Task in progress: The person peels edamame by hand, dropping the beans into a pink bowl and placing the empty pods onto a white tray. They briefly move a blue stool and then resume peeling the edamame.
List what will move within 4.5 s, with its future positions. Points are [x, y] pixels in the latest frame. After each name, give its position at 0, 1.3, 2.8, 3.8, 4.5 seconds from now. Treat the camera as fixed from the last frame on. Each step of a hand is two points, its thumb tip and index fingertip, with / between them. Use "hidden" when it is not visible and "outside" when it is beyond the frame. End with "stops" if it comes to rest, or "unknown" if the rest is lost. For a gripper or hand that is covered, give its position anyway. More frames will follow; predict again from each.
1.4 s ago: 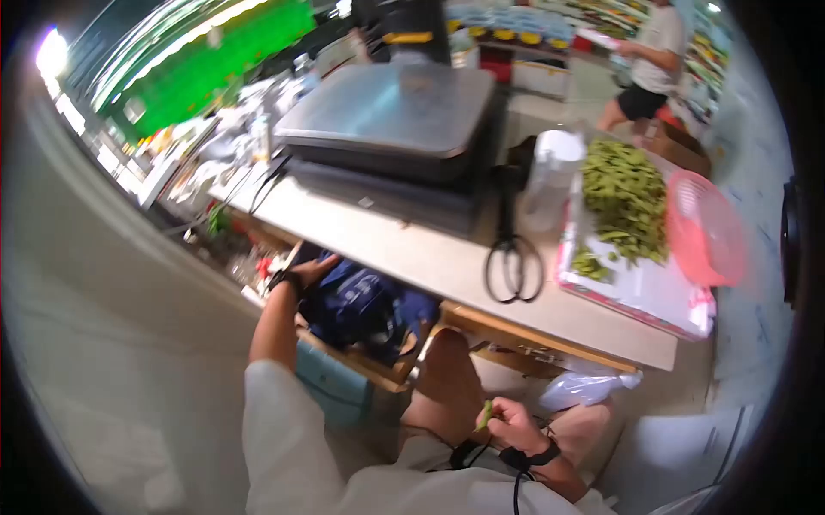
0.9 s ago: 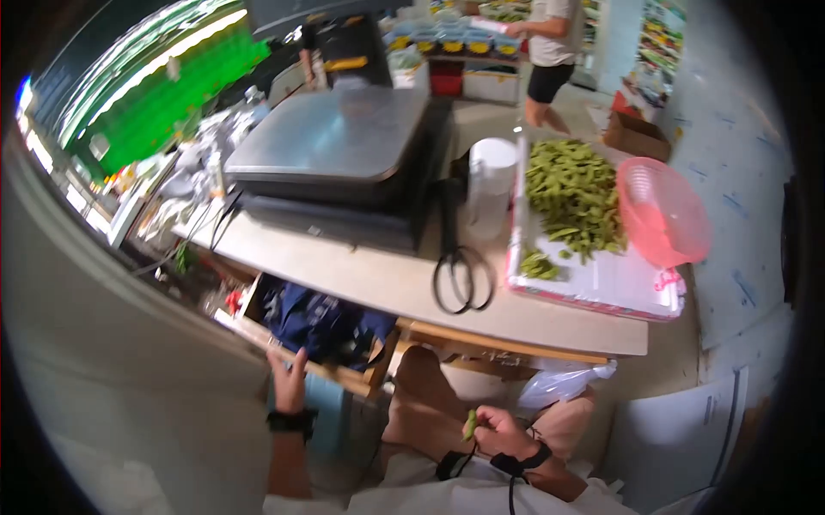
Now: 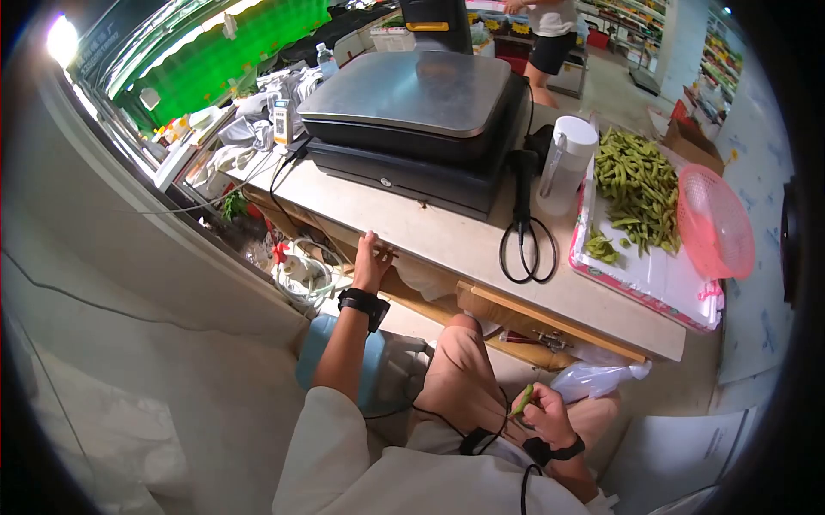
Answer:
green edamame pod: [522, 399] [568, 430] [556, 411] [588, 379] [586, 375]
left hand: [370, 232]/[374, 230] [550, 434]/[552, 426] [548, 414]/[545, 417] [585, 375]/[580, 379] [580, 370]/[577, 375]
right hand: [524, 406]/[524, 404] [567, 441]/[565, 440] [555, 422]/[558, 411] [599, 373]/[591, 376] [592, 379]/[601, 368]

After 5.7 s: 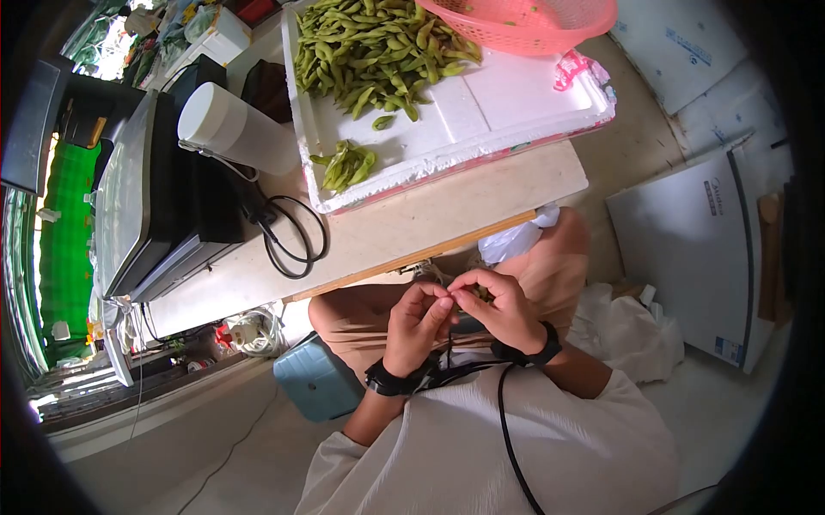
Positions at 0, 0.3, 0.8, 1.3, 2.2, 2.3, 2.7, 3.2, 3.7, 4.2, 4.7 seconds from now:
green edamame pod: [452, 299] [443, 302] [446, 305] [340, 218] hidden hidden hidden hidden hidden hidden hidden
green edamame pod: hidden hidden hidden hidden hidden hidden hidden hidden [392, 182] [438, 299] [451, 305]
left hand: [447, 299]/[445, 298] [440, 306]/[434, 298] [444, 305]/[436, 300] [319, 251]/[315, 227] [401, 287]/[390, 279] [404, 299]/[394, 292] [393, 318]/[387, 305] [401, 326]/[388, 320] [377, 311]/[372, 284] [433, 328]/[432, 306] [445, 323]/[447, 311]
right hand: [458, 294]/[455, 287] [456, 300]/[453, 293] [456, 305]/[448, 300] [518, 227]/[513, 247] [404, 124]/[421, 121] [395, 122]/[418, 114] [407, 123]/[427, 113] [412, 105]/[420, 102] [424, 194]/[433, 198] [455, 325]/[451, 314] [462, 312]/[462, 308]

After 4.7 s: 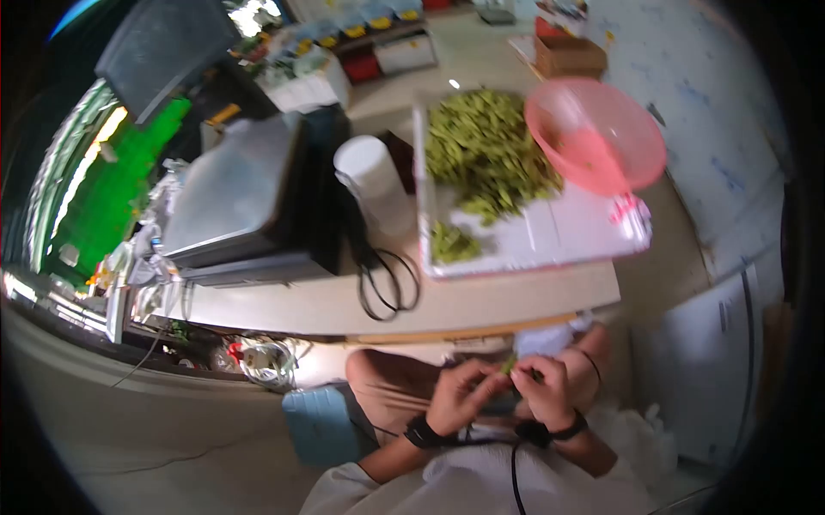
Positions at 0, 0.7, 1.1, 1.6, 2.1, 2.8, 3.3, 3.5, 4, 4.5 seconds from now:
green edamame pod: [507, 367] [505, 356] [506, 354] [508, 358] [500, 366] [501, 369] [489, 371] [480, 355] [452, 229] hidden
left hand: [500, 379]/[502, 371] [497, 370]/[494, 362] [495, 367]/[495, 364] [498, 372]/[496, 369] [486, 380]/[484, 372] [485, 377]/[491, 373] [478, 368]/[484, 365] [467, 358]/[473, 351] [453, 245]/[443, 236] [442, 322]/[449, 308]
right hand: [513, 373]/[513, 372] [514, 366]/[506, 362] [512, 362]/[506, 362] [511, 361]/[513, 363] [502, 370]/[506, 374] [489, 374]/[494, 375] [504, 369]/[496, 372] [529, 349]/[514, 364] [536, 338]/[524, 339] [642, 229]/[627, 221]

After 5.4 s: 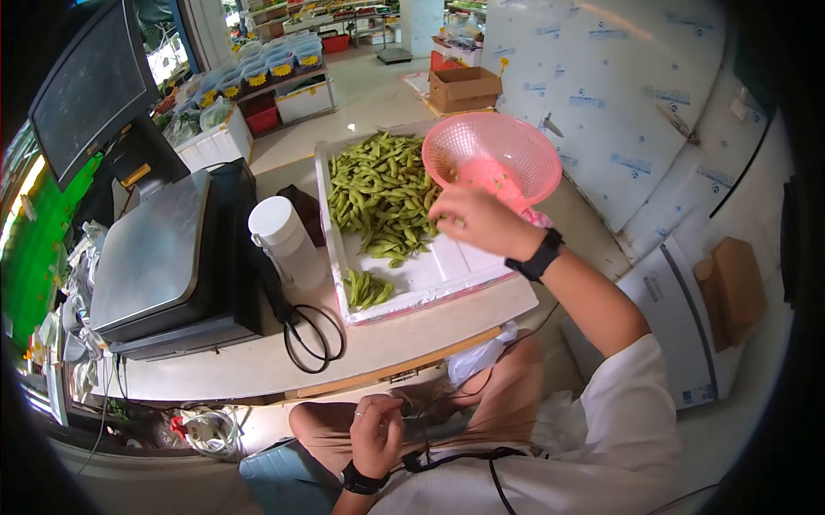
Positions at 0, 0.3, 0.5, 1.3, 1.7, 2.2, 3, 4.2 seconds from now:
green edamame pod: hidden hidden hidden [448, 406] [429, 393] [434, 386] [444, 387] [440, 395]
left hand: [395, 415]/[397, 404] [398, 419]/[399, 406] [398, 418]/[400, 406] [439, 418]/[435, 408] [424, 408]/[420, 394] [431, 401]/[430, 393] [438, 402]/[436, 391] [432, 407]/[423, 401]
right hand: [442, 227]/[439, 218] [404, 257]/[406, 246] [394, 243]/[396, 240] [460, 403]/[467, 396] [446, 410]/[441, 401] [444, 398]/[441, 398] [448, 398]/[447, 393] [441, 397]/[437, 396]

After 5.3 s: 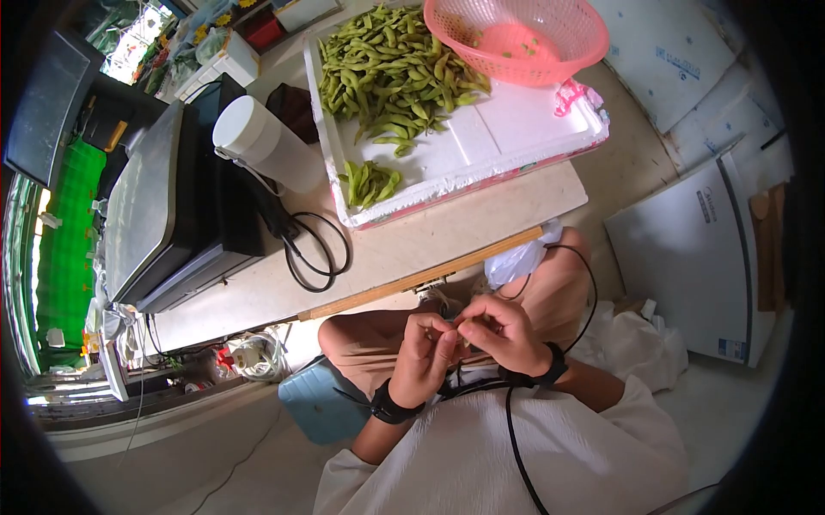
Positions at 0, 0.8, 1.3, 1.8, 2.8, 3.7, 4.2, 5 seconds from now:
green edamame pod: [456, 324] [353, 174] hidden hidden hidden hidden hidden hidden
green edamame pod: [389, 140] [389, 140] [389, 140] [378, 132] [450, 303] [456, 305] stops
left hand: [453, 337]/[443, 330] [366, 190]/[365, 186] [429, 335]/[430, 318] [414, 358]/[413, 341] [442, 326]/[439, 319] [451, 329]/[444, 323] [457, 322]/[453, 301] [447, 325]/[449, 314]
right hand: [464, 331]/[462, 321] [523, 216]/[511, 243] [424, 148]/[430, 140] [421, 134]/[428, 131] [458, 322]/[456, 318] [463, 319]/[460, 319] [468, 314]/[471, 314] [455, 316]/[455, 317]

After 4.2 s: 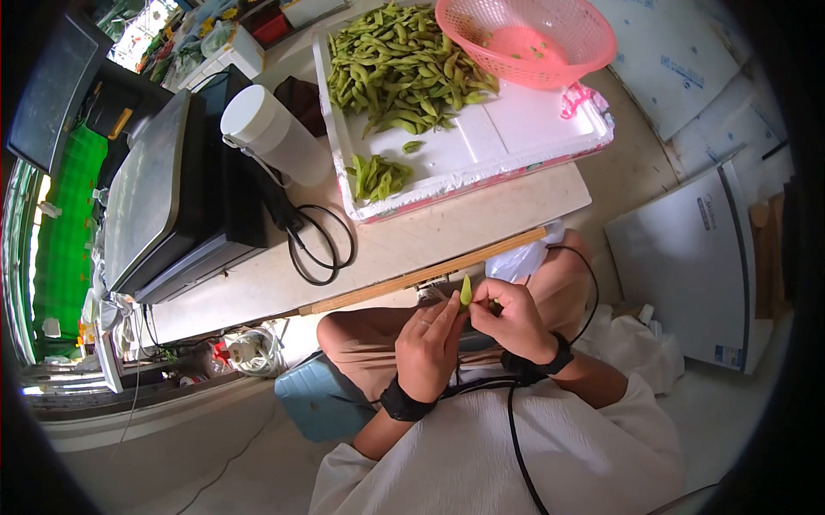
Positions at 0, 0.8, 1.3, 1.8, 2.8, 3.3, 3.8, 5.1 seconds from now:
green edamame pod: [465, 292] [464, 297] [450, 297] [462, 301] [389, 220] hidden hidden hidden
short green edamame pod: [412, 147] [412, 147] [412, 147] [412, 147] [412, 147] [412, 147] [410, 146] [451, 314]
left hand: [461, 318]/[458, 297] [451, 321]/[453, 311] [441, 310]/[439, 300] [450, 324]/[452, 308] [376, 243]/[372, 236] [364, 210]/[359, 192] [418, 333]/[420, 320] [451, 325]/[448, 308]
right hand: [472, 310]/[475, 310] [460, 312]/[459, 314] [474, 304]/[458, 306] [461, 322]/[458, 313] [493, 265]/[475, 270] [513, 159]/[488, 168] [419, 147]/[413, 137] [472, 320]/[465, 309]

